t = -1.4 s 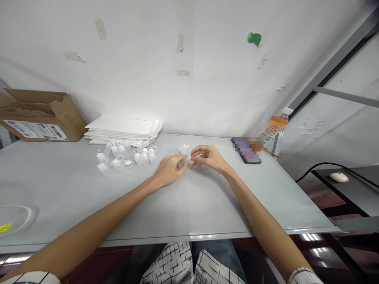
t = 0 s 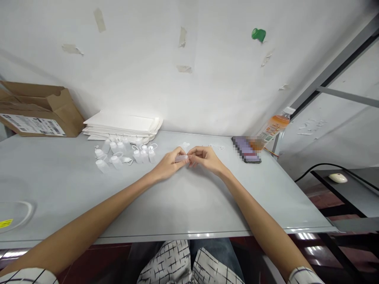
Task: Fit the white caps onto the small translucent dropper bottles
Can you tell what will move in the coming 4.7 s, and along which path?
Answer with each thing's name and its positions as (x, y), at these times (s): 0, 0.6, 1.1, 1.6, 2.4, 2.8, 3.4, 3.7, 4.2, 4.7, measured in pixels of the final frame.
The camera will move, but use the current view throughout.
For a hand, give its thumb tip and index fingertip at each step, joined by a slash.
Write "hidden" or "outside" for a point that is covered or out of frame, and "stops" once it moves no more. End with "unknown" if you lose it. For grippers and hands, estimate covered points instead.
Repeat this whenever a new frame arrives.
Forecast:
thin white cap tether with ring: hidden (191, 154) (194, 154) (190, 155) (190, 157) (189, 153) (187, 160) (187, 162) (178, 165) (186, 165)
left hand: (188, 159)/(185, 159) (183, 159)/(184, 153) (180, 145)/(180, 153) (185, 146)/(181, 160) (183, 146)/(176, 160) (182, 147)/(176, 160) (182, 152)/(179, 161) (181, 154)/(181, 162) (179, 144)/(174, 161) (181, 148)/(173, 161)

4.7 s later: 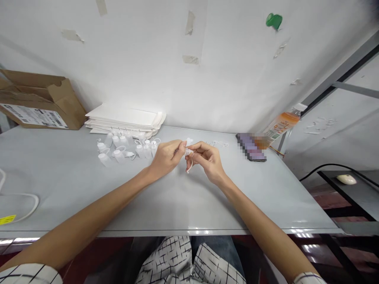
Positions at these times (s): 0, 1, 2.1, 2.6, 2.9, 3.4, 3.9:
left hand: (186, 143)/(177, 157) (186, 141)/(182, 159) (186, 146)/(184, 154) (184, 147)/(185, 152) (184, 140)/(175, 154) (185, 145)/(180, 154) (187, 147)/(183, 157)

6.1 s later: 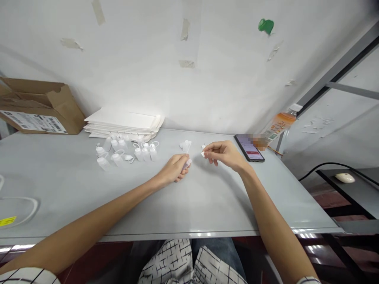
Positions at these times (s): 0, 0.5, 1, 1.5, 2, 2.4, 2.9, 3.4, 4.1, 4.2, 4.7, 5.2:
white dropper cap: (203, 154) (190, 160) (191, 160) (191, 162) (191, 162) (192, 162) (192, 162) (190, 162) (192, 163) (190, 163) (189, 163) hidden
right hand: (204, 155)/(203, 156) (191, 160)/(189, 160) (190, 162)/(189, 162) (190, 164)/(192, 165) (190, 163)/(192, 167) (192, 165)/(190, 162) (193, 166)/(190, 162) (188, 161)/(192, 167) (189, 168)/(192, 165) (189, 165)/(194, 168) (188, 164)/(191, 164) (187, 159)/(199, 169)

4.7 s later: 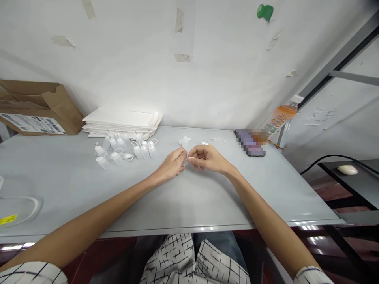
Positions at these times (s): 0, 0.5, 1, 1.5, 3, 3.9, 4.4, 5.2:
small translucent dropper bottle: (185, 162) (186, 161) (186, 160) (187, 160) hidden hidden (184, 161) (181, 154)
white dropper cap: (188, 159) hidden hidden hidden hidden hidden (187, 161) (188, 150)
left hand: (187, 152)/(185, 159) (187, 153)/(186, 159) (187, 151)/(184, 158) (188, 151)/(184, 157) (193, 154)/(186, 165) (190, 152)/(187, 162) (184, 151)/(182, 158) (192, 151)/(190, 150)
right hand: (187, 160)/(190, 161) (185, 156)/(198, 166) (186, 154)/(196, 165) (186, 152)/(199, 165) (187, 155)/(198, 168) (190, 153)/(199, 169) (192, 148)/(190, 147) (201, 141)/(200, 142)

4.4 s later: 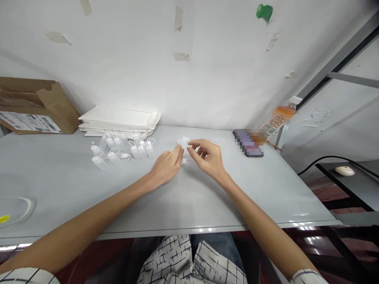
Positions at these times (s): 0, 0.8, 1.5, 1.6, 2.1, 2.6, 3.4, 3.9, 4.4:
small translucent dropper bottle: (182, 161) (179, 154) (180, 154) (180, 154) (179, 153) (179, 154) (179, 156) (179, 154) (180, 153)
white dropper cap: (185, 161) (186, 150) stops
left hand: (182, 151)/(180, 159) (190, 151)/(188, 150) (190, 150)/(185, 158) stops
right hand: (189, 148)/(188, 147) (199, 142)/(198, 142) (195, 144)/(193, 146) (195, 144)/(193, 146) (195, 145)/(193, 145) (193, 145)/(191, 147) (190, 150)/(189, 152) (192, 149)/(189, 147) (190, 149)/(191, 150)

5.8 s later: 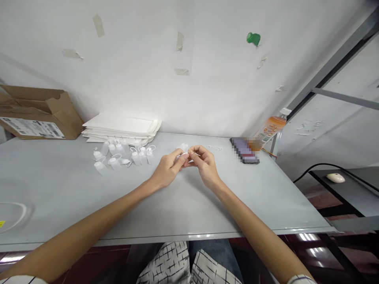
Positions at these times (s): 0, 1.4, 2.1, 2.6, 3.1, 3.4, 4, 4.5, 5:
small translucent dropper bottle: (179, 159) (185, 149) (158, 157) stops
thin white cap tether with ring: (185, 154) (189, 145) hidden hidden (156, 146) stops
white dropper cap: (185, 157) (189, 148) hidden hidden (156, 151) stops
small translucent dropper bottle: hidden hidden hidden hidden (180, 149) (180, 149) (178, 162) (185, 161) (184, 158)
thin white cap tether with ring: hidden hidden (220, 148) (220, 148) (220, 148) (224, 148) (210, 139) (194, 158) (191, 157)
left hand: (188, 154)/(183, 165) (154, 134)/(152, 150) (124, 112)/(131, 130) (152, 130)/(151, 146) (183, 159)/(188, 147) (184, 160)/(187, 150) (186, 161)/(190, 160) (189, 165)/(185, 156) (189, 163)/(186, 154)
right hand: (189, 150)/(190, 155) (194, 144)/(193, 145) (160, 150)/(158, 150) (185, 144)/(181, 142) (228, 148)/(223, 144) (224, 150)/(220, 148) (208, 145)/(209, 146) (191, 156)/(192, 156) (191, 155)/(190, 157)

